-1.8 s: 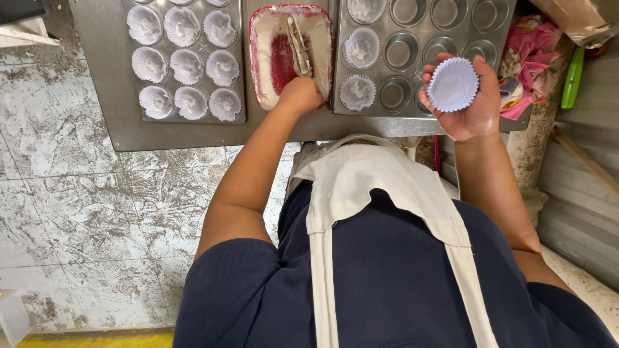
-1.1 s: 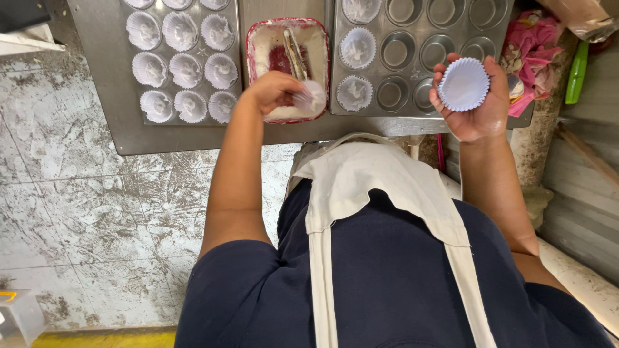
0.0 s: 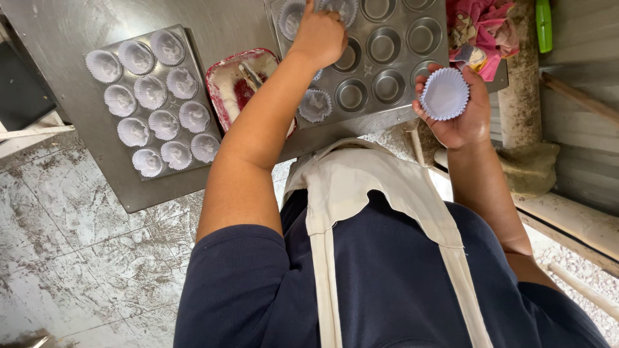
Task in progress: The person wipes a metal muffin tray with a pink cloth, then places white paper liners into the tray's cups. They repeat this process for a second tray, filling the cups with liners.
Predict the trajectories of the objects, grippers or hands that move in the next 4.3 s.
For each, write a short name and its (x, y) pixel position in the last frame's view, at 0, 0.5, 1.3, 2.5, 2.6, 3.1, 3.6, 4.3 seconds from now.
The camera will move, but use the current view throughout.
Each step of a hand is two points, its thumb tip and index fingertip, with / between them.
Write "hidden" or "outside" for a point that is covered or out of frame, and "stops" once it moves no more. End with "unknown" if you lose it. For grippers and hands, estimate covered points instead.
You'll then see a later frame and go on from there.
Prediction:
stack of white paper liners: (445, 94) (424, 87) (364, 92) (391, 95) (396, 95) (418, 90) (425, 91) (375, 85)
white paper liner: (339, 10) (334, 31) stops
white paper liner: hidden hidden hidden hidden (286, 125) (330, 45) (343, 53) (342, 64)
left hand: (343, 37)/(335, 35) (368, 37)/(363, 17) (350, 126)/(352, 109) (291, 126)/(290, 124) (286, 118)/(288, 118) (333, 67)/(336, 61) (348, 81)/(345, 70) (370, 108)/(375, 104)
right hand: (470, 66)/(433, 68) (448, 59)/(413, 63) (378, 63)/(351, 73) (406, 69)/(381, 76) (411, 69)/(385, 75) (440, 65)/(410, 66) (449, 68)/(419, 67) (390, 59)/(362, 68)

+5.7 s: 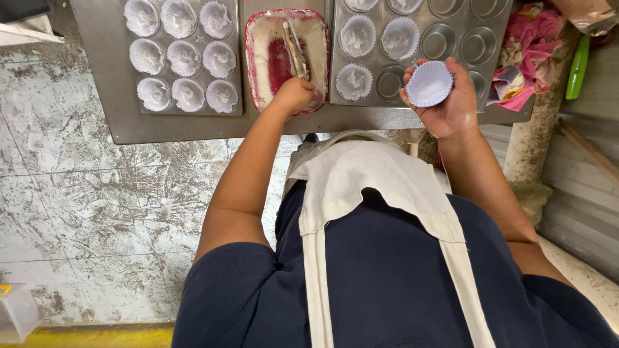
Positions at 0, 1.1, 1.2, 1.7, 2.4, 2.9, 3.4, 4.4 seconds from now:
stack of white paper liners: (428, 84) (462, 91) (455, 89) (405, 75) (391, 71) (400, 87) (389, 75) (415, 83)
white paper liner: (315, 99) (377, 82) (378, 81) hidden hidden hidden hidden (379, 78)
white paper liner: hidden hidden hidden hidden (386, 66) (394, 77) (386, 73) hidden
left hand: (316, 95)/(315, 99) (367, 103)/(367, 99) (375, 101)/(383, 92) (396, 99)/(409, 84) (390, 98)/(377, 88) (392, 102)/(387, 90) (392, 104)/(385, 92) (312, 102)/(311, 102)
right hand: (453, 59)/(423, 61) (492, 72)/(463, 67) (484, 70)/(456, 66) (426, 51)/(398, 56) (410, 47)/(386, 54) (415, 61)/(390, 57) (416, 61)/(384, 49) (439, 62)/(411, 54)

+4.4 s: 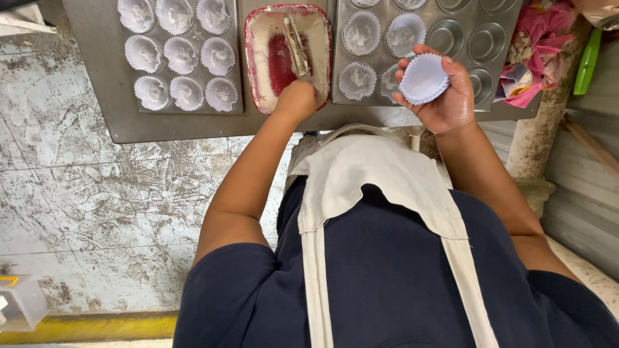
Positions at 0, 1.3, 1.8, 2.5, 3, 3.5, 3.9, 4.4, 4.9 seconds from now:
stack of white paper liners: (424, 79) (505, 83) (520, 71) (416, 2) (351, 73) (345, 79) (381, 85) (379, 91) (393, 86)
white paper liner: hidden hidden hidden outside (323, 60) (307, 67) (266, 81) (274, 88) (282, 94)
left hand: (316, 98)/(315, 98) outside outside (407, 29)/(420, 5) (323, 79)/(316, 66) (295, 69)/(295, 63) (267, 82)/(265, 78) (291, 103)/(287, 102) (277, 84)/(284, 86)
right hand: (449, 58)/(420, 49) (540, 69)/(514, 54) (555, 55)/(526, 42) outside (379, 43)/(347, 36) (355, 61)/(341, 44) (395, 70)/(379, 56) (394, 76)/(376, 62) (413, 70)/(392, 56)

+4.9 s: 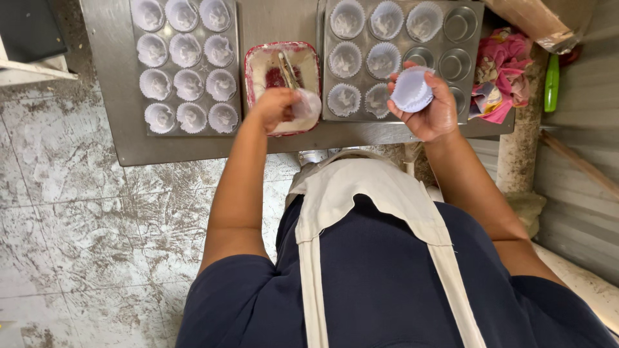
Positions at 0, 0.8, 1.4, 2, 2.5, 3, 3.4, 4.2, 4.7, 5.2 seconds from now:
stack of white paper liners: (412, 90) (490, 100) (433, 83) (392, 93) (405, 101) (431, 102) (471, 104) (458, 100) (413, 91) (409, 88)
white paper liner: (306, 104) (421, 44) (437, 44) stops
white paper liner: hidden hidden (441, 70) (325, 73) (323, 85) (321, 94) (422, 57) (438, 78) (443, 71) (443, 71)
white paper liner: hidden hidden hidden hidden hidden hidden hidden hidden (410, 89) (319, 73)
left hand: (300, 96)/(306, 99) (405, 66)/(409, 63) (435, 105)/(436, 69) (320, 82)/(321, 80) (322, 113)/(318, 113) (309, 86)/(314, 89) (410, 82)/(411, 80) (432, 97)/(432, 72) (401, 106)/(411, 91) (323, 91)/(319, 82)
right hand: (430, 74)/(409, 65) (519, 90)/(498, 75) (452, 69)/(433, 58) (404, 74)/(388, 67) (420, 81)/(400, 75) (452, 85)/(430, 77) (499, 91)/(477, 77) (484, 88)/(465, 76) (429, 72)/(408, 63) (428, 69)/(407, 61)

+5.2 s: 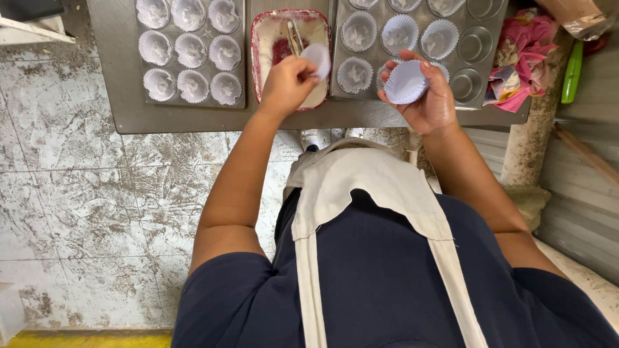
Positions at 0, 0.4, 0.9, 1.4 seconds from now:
stack of white paper liners: (406, 82) (410, 88) (416, 89) (441, 92)
white paper liner: (315, 62) (319, 56) (323, 49) (327, 43)
left hand: (318, 81)/(314, 71) (312, 94)/(312, 91) (315, 96)/(313, 96) (314, 40)/(321, 39)
right hand: (426, 63)/(406, 53) (430, 69)/(410, 59) (438, 72)/(417, 61) (467, 77)/(447, 64)

